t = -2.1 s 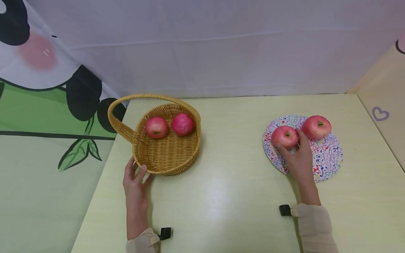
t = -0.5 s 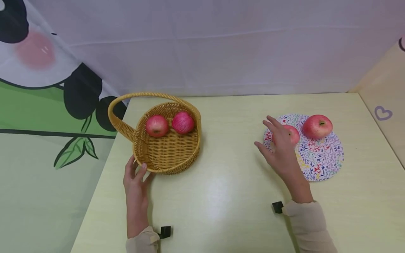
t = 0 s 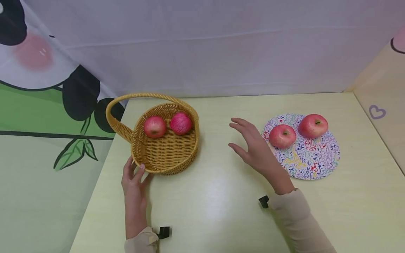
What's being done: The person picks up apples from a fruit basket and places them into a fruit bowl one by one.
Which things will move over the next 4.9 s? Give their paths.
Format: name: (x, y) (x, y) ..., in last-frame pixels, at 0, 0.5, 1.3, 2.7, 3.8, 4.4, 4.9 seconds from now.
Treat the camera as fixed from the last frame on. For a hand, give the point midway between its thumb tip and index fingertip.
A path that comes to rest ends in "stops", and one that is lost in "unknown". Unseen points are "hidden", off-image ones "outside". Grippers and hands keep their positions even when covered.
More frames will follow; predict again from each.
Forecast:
right hand: (224, 136) (198, 140) (166, 136) (144, 126) (146, 127) (144, 130) (144, 130)

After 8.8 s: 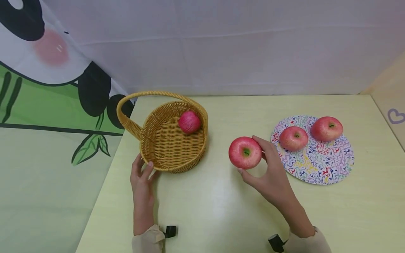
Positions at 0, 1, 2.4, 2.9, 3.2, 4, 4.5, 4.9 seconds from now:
red apple with green stem: (245, 153) (316, 150) (329, 154) stops
right hand: (239, 155) (310, 150) (325, 153) (327, 154) (327, 153) (338, 151) (336, 149) (311, 147)

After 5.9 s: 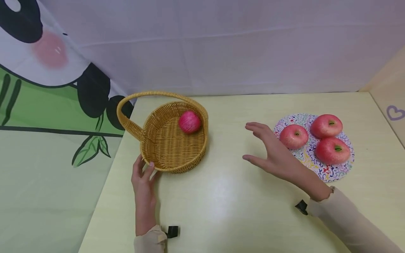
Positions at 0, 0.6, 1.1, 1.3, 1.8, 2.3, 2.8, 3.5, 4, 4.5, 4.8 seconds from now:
deep pink streaked apple: (190, 122) (190, 122) (190, 122) (190, 122) (190, 122) hidden hidden (188, 122) (181, 127) (176, 133) (175, 135)
right hand: (239, 142) (199, 150) (178, 140) (177, 132) (179, 123) (179, 120) (179, 119) (179, 120) (177, 123) (173, 130) (170, 136)

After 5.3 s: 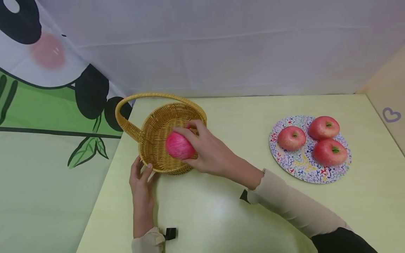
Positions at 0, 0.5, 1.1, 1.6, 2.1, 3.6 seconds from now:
deep pink streaked apple: (180, 144) (196, 153) (224, 156) (249, 157) (269, 158) (304, 161)
right hand: (174, 147) (188, 155) (214, 156) (241, 156) (261, 156) (298, 159)

